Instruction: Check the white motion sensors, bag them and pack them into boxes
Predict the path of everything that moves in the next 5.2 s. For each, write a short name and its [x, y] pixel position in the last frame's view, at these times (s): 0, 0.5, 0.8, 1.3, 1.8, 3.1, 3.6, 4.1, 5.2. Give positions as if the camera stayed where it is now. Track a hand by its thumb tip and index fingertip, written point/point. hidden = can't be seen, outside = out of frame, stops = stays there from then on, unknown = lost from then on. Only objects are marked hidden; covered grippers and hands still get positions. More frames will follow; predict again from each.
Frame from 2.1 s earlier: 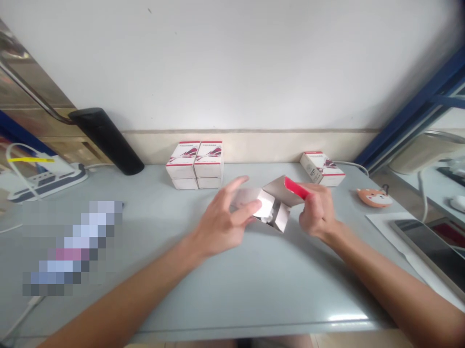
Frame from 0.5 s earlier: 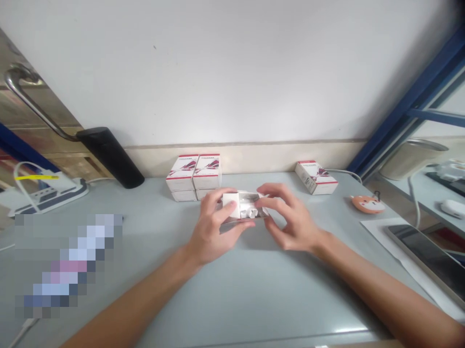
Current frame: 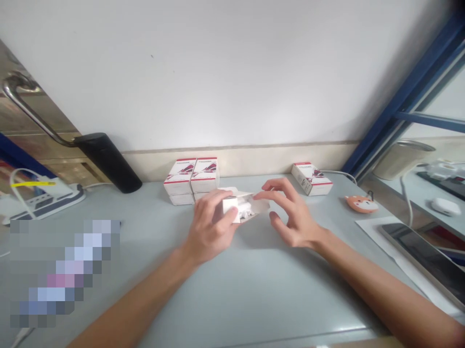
small white mounting bracket: [246, 210] [264, 194] [316, 165] [316, 169] [316, 174] stops
left hand: [238, 214]/[238, 212] [237, 212]/[239, 209] [237, 212]/[240, 209] [231, 210]/[239, 211] [240, 213]/[241, 210] [238, 213]/[242, 210] [237, 212]/[241, 210] [239, 215]/[248, 214] [231, 205]/[235, 190]
right hand: [270, 214]/[256, 202] [265, 202]/[271, 199] [313, 167]/[316, 161] [290, 181]/[284, 176] [258, 214]/[251, 212] [318, 170]/[314, 167] [319, 163]/[309, 161] [253, 204]/[248, 203] [319, 158]/[318, 166]

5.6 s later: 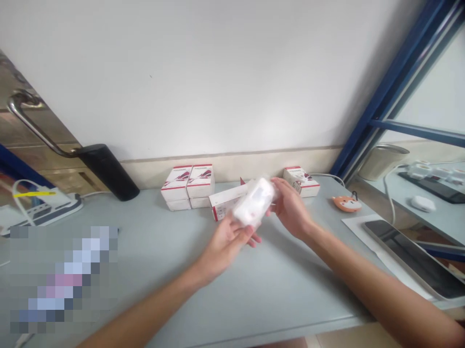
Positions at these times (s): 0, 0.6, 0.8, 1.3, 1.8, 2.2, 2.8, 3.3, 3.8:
white motion sensor: [253, 204] [246, 221] [243, 218] [239, 219] [244, 218] [250, 224] [244, 222] [242, 222] [235, 218]
clear plastic bag: [256, 200] [282, 182] [283, 174] [267, 184] stops
left hand: [251, 226]/[251, 209] [239, 215]/[253, 216] [232, 207]/[249, 208] [230, 213]/[241, 206] [234, 206]/[251, 210] [241, 214]/[255, 217] [235, 210]/[251, 216] [233, 210]/[248, 216] [228, 211]/[239, 210]
right hand: [273, 180]/[269, 183] [290, 168]/[295, 169] [291, 168]/[302, 163] [274, 180]/[271, 174] [269, 183]/[273, 195] [319, 152]/[314, 164] [327, 151]/[317, 169] [306, 158]/[304, 172] [253, 200]/[261, 210]

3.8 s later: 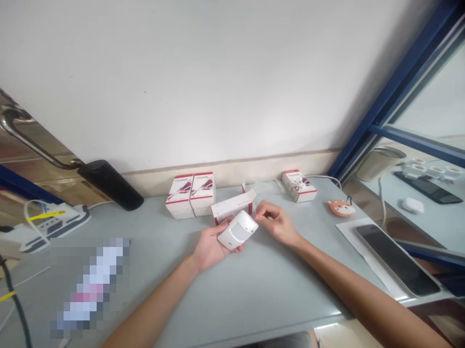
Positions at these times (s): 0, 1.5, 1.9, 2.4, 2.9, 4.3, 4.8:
white motion sensor: [238, 231] [245, 229] [248, 237] [245, 233] [243, 230] [242, 225] [242, 223]
clear plastic bag: [266, 188] [266, 188] [267, 188] [280, 180] [265, 196] [243, 191] [240, 204]
left hand: [231, 223]/[241, 221] [247, 239]/[242, 215] [249, 237]/[247, 223] [241, 231]/[242, 220] [239, 229]/[238, 217] [245, 236]/[231, 219] [247, 239]/[233, 218]
right hand: [254, 216]/[262, 223] [258, 218]/[252, 205] [280, 198]/[277, 189] [301, 178]/[297, 176] [286, 190]/[280, 191] [253, 220]/[254, 215] [248, 236]/[246, 220]

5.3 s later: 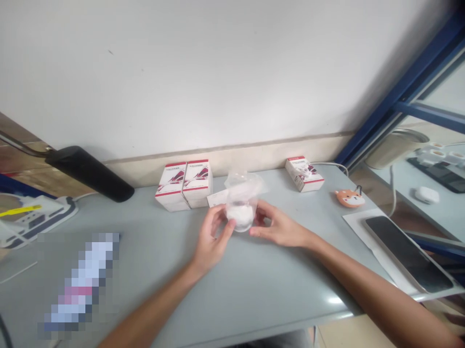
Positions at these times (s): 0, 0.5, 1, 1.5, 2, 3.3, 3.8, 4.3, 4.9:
white motion sensor: [240, 216] [238, 216] [238, 216] [243, 218] [244, 223] [242, 221] [246, 222] stops
clear plastic bag: [242, 194] [236, 197] [239, 203] [244, 210] [246, 220] [245, 217] [247, 221] [245, 224] [246, 225]
left hand: [233, 222]/[229, 210] [228, 222]/[230, 216] [231, 228]/[227, 209] [241, 232]/[231, 212] [243, 237]/[241, 215] [241, 235]/[238, 211] [248, 238]/[246, 217] [238, 231]/[239, 214] [249, 240]/[245, 219]
right hand: [247, 234]/[242, 212] [245, 226]/[245, 220] [250, 231]/[245, 218] [254, 225]/[254, 216] [255, 234]/[249, 223] [258, 219]/[250, 192] [250, 241]/[241, 217] [251, 249]/[240, 215] [247, 246]/[240, 231]

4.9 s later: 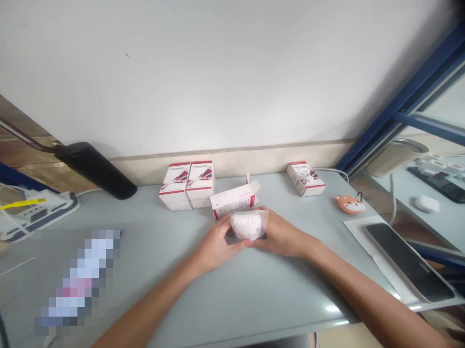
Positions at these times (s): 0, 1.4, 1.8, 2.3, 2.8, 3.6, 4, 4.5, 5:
white motion sensor: [246, 225] [241, 220] [233, 209] [223, 204] [220, 202] [223, 207] [227, 213] [236, 215] [233, 217]
clear plastic bag: [248, 225] [242, 221] [234, 209] [223, 204] [220, 202] [225, 208] [231, 213] [237, 213] [235, 217]
left hand: [250, 241]/[246, 220] [228, 219]/[239, 207] [227, 212]/[234, 202] [223, 207]/[229, 206] [221, 209]/[222, 198] [227, 214]/[227, 200] [228, 216]/[227, 200] [239, 233]/[214, 192] [230, 230]/[218, 209]
right hand: [248, 246]/[241, 231] [249, 240]/[246, 197] [250, 222]/[251, 205] [246, 239]/[244, 229] [244, 240]/[246, 233] [246, 227]/[250, 231] [261, 215]/[261, 193] [259, 209]/[255, 202] [259, 210]/[263, 214]

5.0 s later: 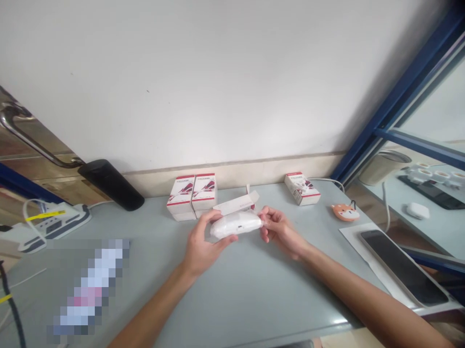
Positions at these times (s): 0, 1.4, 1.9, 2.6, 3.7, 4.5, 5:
white and red cardboard box: [234, 205] [234, 205] [234, 205] [234, 212] [236, 218] [233, 230] [238, 229]
white motion sensor: [236, 224] [233, 237] [246, 225] [287, 186] [264, 199] hidden hidden
clear plastic bag: [238, 224] [233, 236] [246, 225] [286, 187] [264, 199] hidden hidden
left hand: [233, 237]/[223, 217] [228, 222]/[225, 240] [242, 238]/[243, 229] [225, 227]/[229, 214] [221, 224]/[220, 221] [249, 243]/[241, 218] [232, 236]/[229, 218]
right hand: [260, 217]/[263, 222] [249, 254]/[251, 228] [254, 235]/[245, 218] [276, 195]/[301, 177] [260, 218]/[271, 188] [258, 254]/[234, 243] [260, 233]/[249, 217]

